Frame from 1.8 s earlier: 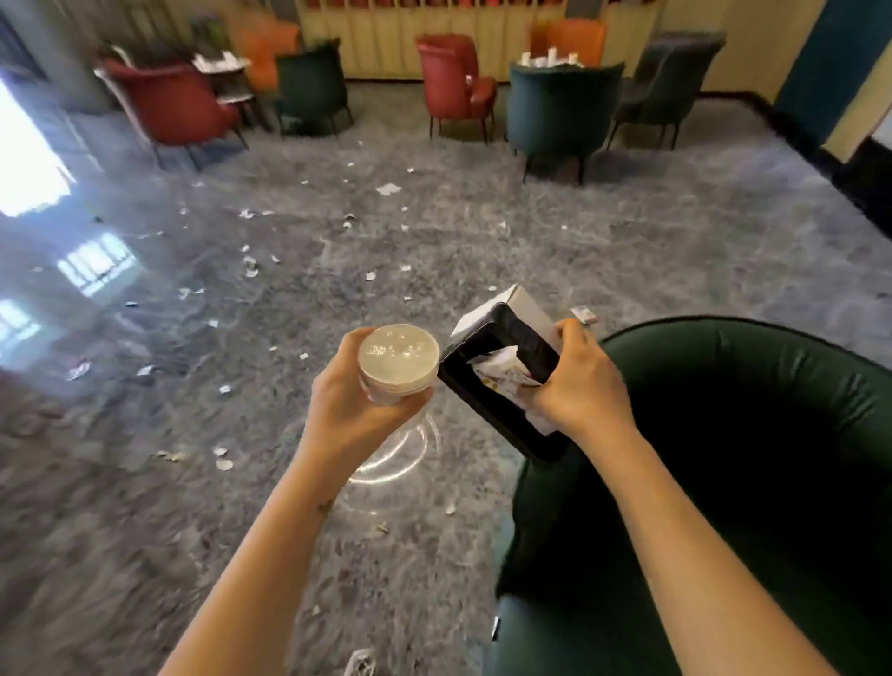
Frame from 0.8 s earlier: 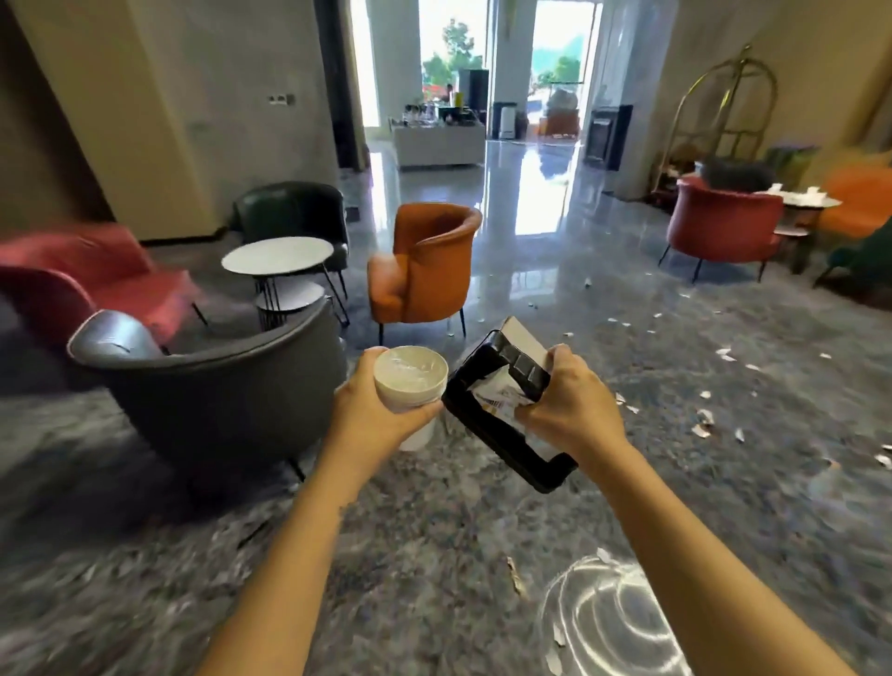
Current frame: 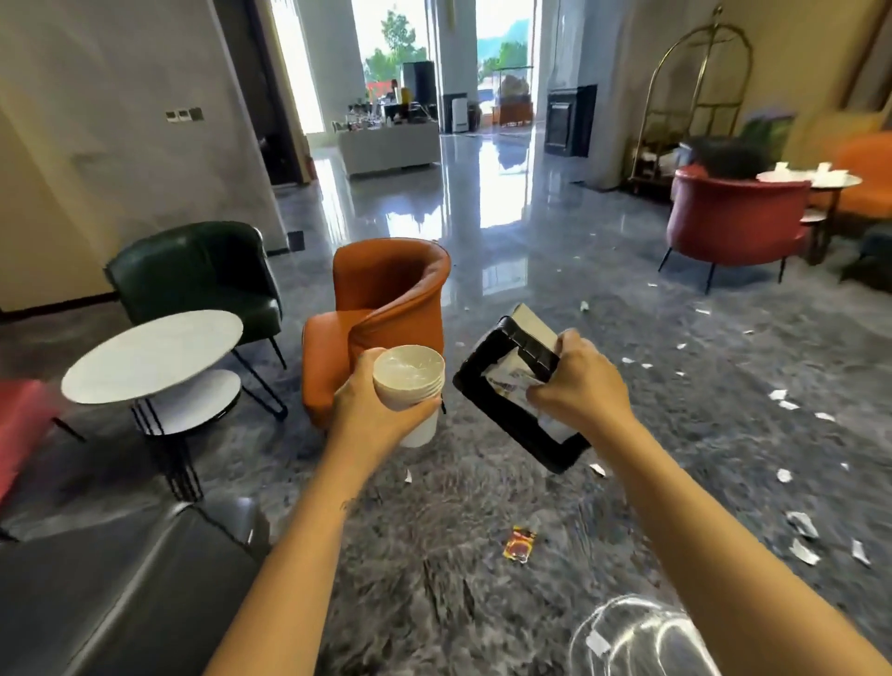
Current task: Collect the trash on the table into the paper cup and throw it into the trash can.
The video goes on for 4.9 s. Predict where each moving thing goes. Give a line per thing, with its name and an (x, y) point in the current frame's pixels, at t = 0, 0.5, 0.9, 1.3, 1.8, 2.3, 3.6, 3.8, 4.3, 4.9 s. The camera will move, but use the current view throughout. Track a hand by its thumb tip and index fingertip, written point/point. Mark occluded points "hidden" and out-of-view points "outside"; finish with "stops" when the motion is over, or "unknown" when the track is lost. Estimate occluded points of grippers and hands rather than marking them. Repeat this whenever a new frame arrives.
stack of paper cups: (410, 383) (510, 207) (509, 159) (477, 144) (438, 141) (383, 155) (229, 158) (207, 156) (162, 160) (123, 173)
black plastic tray with box and wrappers: (516, 386) (559, 249) (538, 195) (501, 174) (448, 164) (391, 170) (239, 171) (218, 167) (178, 174) (153, 186)
left hand: (438, 399)/(396, 350) (516, 241)/(498, 220) (511, 189)/(494, 176) (478, 165)/(464, 157) (438, 156)/(426, 150) (386, 164)/(373, 160) (234, 166)/(225, 161) (213, 164)/(202, 161) (168, 166)/(158, 163) (130, 179)/(121, 177)
right hand: (534, 385)/(556, 359) (567, 248)/(584, 232) (542, 195)/(552, 183) (505, 173)/(509, 163) (450, 163)/(452, 155) (392, 169)/(392, 163) (235, 169)/(238, 168) (215, 166)/(219, 164) (175, 172)/(180, 171) (150, 184)/(157, 182)

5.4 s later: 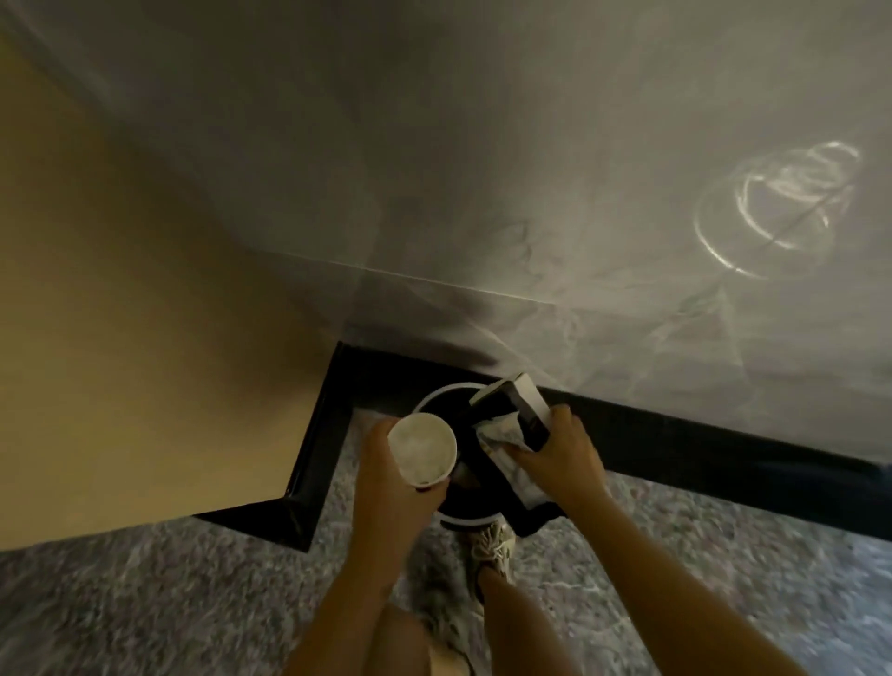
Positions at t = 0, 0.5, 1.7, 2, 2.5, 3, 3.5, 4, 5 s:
stack of paper cups: (421, 450) (428, 434) (524, 481) hidden hidden hidden hidden hidden hidden
black plastic tray with box and wrappers: (511, 446) (475, 443) hidden hidden hidden hidden hidden hidden hidden
left hand: (455, 473)/(409, 420) (442, 452)/(419, 419) (671, 410)/(688, 380) outside unknown
right hand: (501, 442)/(543, 419) (455, 449)/(498, 433) (754, 462)/(789, 452) unknown

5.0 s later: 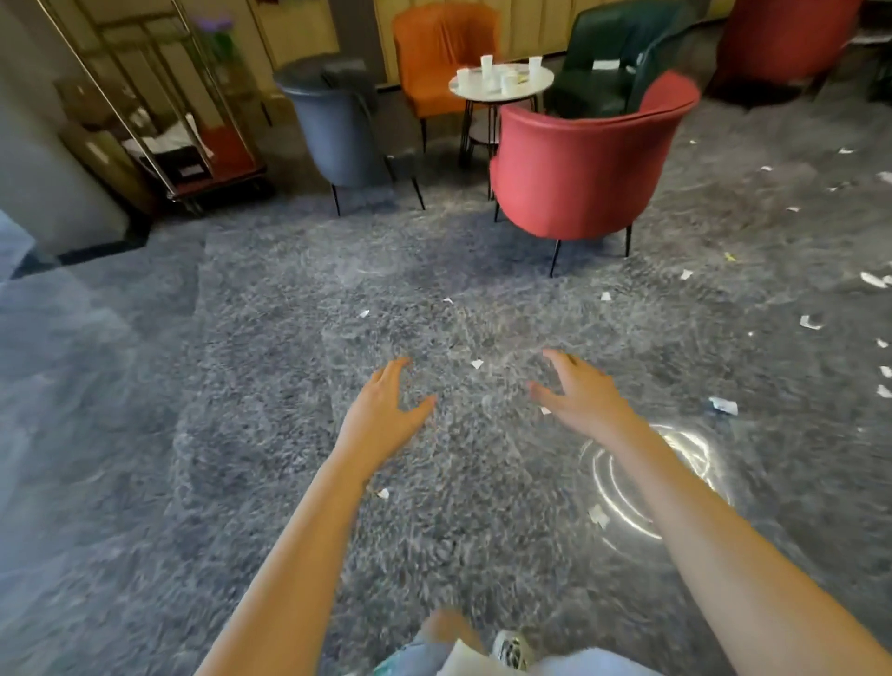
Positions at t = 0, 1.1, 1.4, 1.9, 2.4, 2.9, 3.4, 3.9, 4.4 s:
white paper cup: hidden (464, 78) (464, 78) (464, 78) (464, 78) (466, 75) (482, 69) stops
crumpled white tissue: hidden hidden (490, 84) (490, 84) (490, 84) (490, 86) (482, 60) (483, 62) hidden
clump of yellowish scraps: hidden (522, 81) (522, 81) (522, 81) (522, 81) (522, 81) (522, 81) (524, 80) (488, 53)
left hand: (434, 391)/(406, 351) (432, 82)/(420, 73) (424, 57)/(414, 51) (441, 28)/(437, 22) (462, 53)/(461, 45) (467, 78)/(470, 68) (481, 70)/(486, 64) stops
right hand: (522, 379)/(538, 344) (468, 85)/(477, 82) (455, 56)/(462, 55) (465, 37)/(475, 37) (480, 61)/(488, 63) (487, 88)/(489, 85) (480, 62)/(482, 60) (515, 82)/(524, 79) (487, 55)/(488, 54)

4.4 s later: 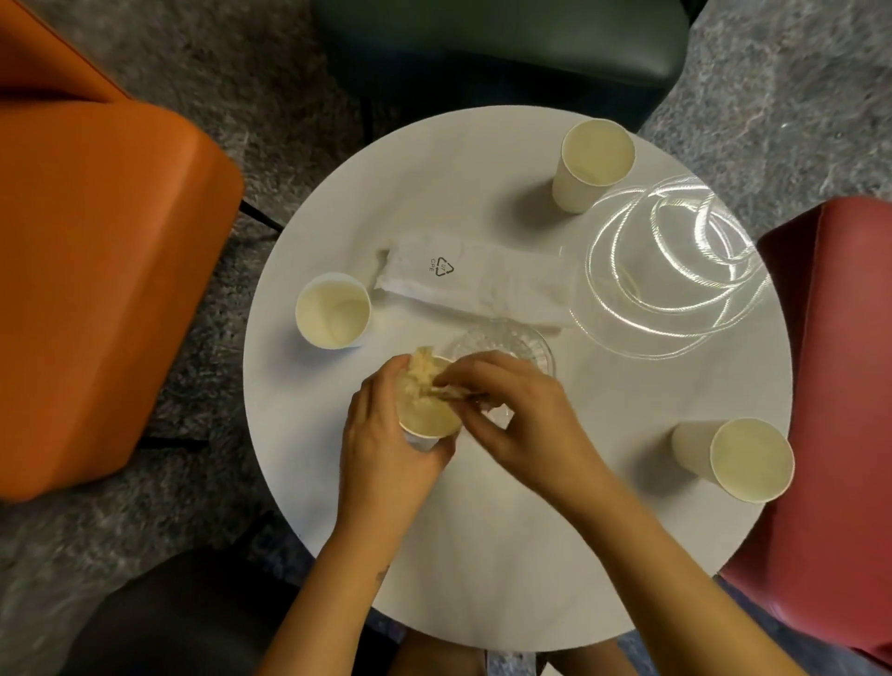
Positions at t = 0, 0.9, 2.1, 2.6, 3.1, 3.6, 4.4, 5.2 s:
white paper cup: (428, 404) (386, 413) (379, 417) (379, 417) (362, 420) (386, 410) (278, 410) (357, 324)
white paper cup: (334, 312) (334, 312) (334, 312) (334, 312) (334, 312) (334, 312) (334, 312) (408, 341)
clump of yellowish scraps: (429, 379) (387, 415) hidden hidden hidden hidden (303, 422) (368, 347)
white plastic sleeve with recycling mark: (477, 279) (447, 274) (427, 374) (380, 388) (377, 396) (369, 407) (272, 406) (353, 318)
left hand: (457, 428)/(409, 354) (428, 439)/(349, 362) (398, 378)/(394, 378) (345, 448)/(355, 424) (379, 452)/(335, 387) (397, 432)/(364, 378) (332, 429)/(262, 377) (406, 337)/(331, 270)
right hand: (454, 398)/(438, 382) (466, 300)/(502, 243) (421, 381)/(417, 357) (402, 412)/(385, 405) (369, 427)/(384, 408) (378, 446)/(379, 432) (358, 349)/(377, 272) (352, 364)/(366, 282)

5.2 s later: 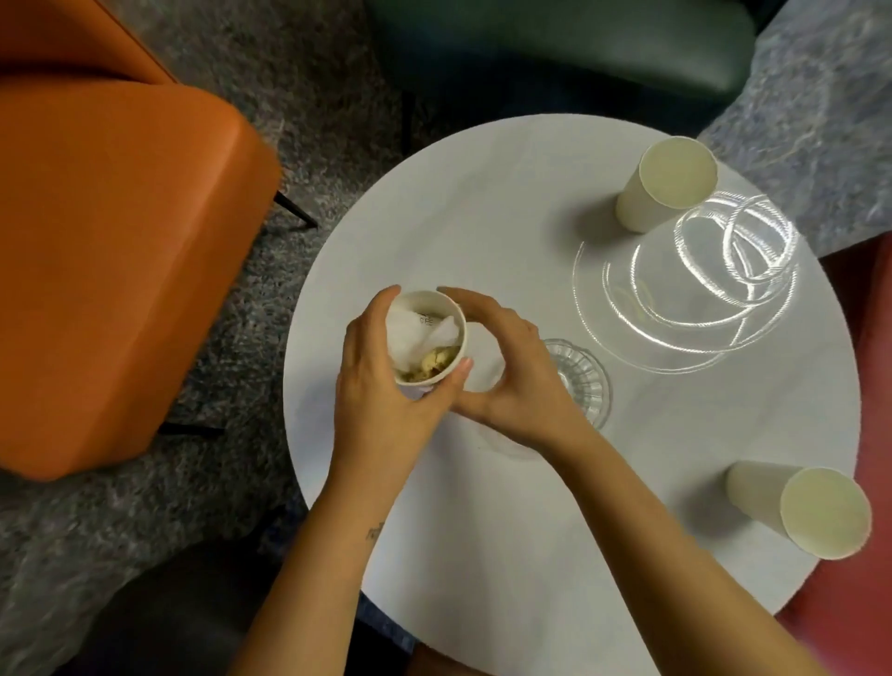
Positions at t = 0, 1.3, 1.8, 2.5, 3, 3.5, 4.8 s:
white paper cup: (424, 339) (627, 322) (763, 440) outside outside outside (843, 525)
clump of yellowish scraps: (433, 364) (626, 352) (760, 473) outside outside outside (837, 554)
white plastic sleeve with recycling mark: (418, 332) (628, 311) (768, 429) outside outside outside (835, 514)
left hand: (475, 357)/(399, 280) (682, 364)/(631, 249) (814, 501)/(790, 373) outside outside outside (877, 554)/(819, 474)
right hand: (417, 381)/(435, 295) (609, 337)/(642, 277) (738, 512)/(860, 457) outside outside outside outside

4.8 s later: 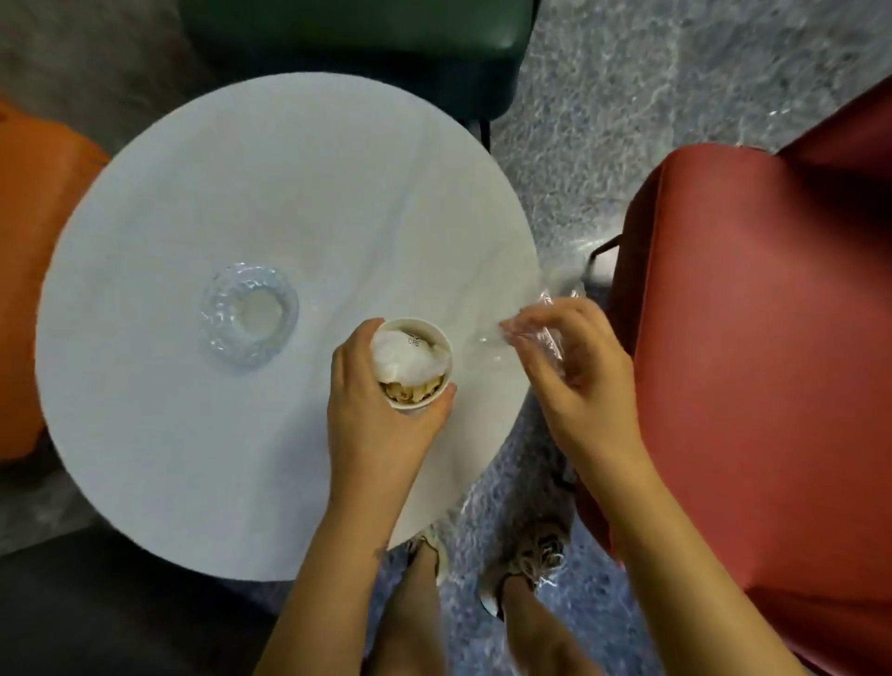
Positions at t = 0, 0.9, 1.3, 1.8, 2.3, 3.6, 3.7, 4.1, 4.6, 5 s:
white paper cup: (411, 364) (283, 376) (300, 374) (303, 369) (287, 368) outside outside outside outside outside
clear plastic wrapper: (537, 329) (293, 354) (294, 366) (266, 367) (286, 364) outside outside outside outside outside
left hand: (454, 388)/(388, 323) (328, 402)/(256, 347) (324, 409)/(301, 376) (317, 425)/(297, 388) (315, 410)/(251, 340) outside outside outside outside outside
right hand: (515, 335)/(508, 323) (312, 390)/(296, 369) (299, 378)/(294, 338) (241, 377)/(289, 388) (266, 374)/(314, 399) outside outside outside outside outside

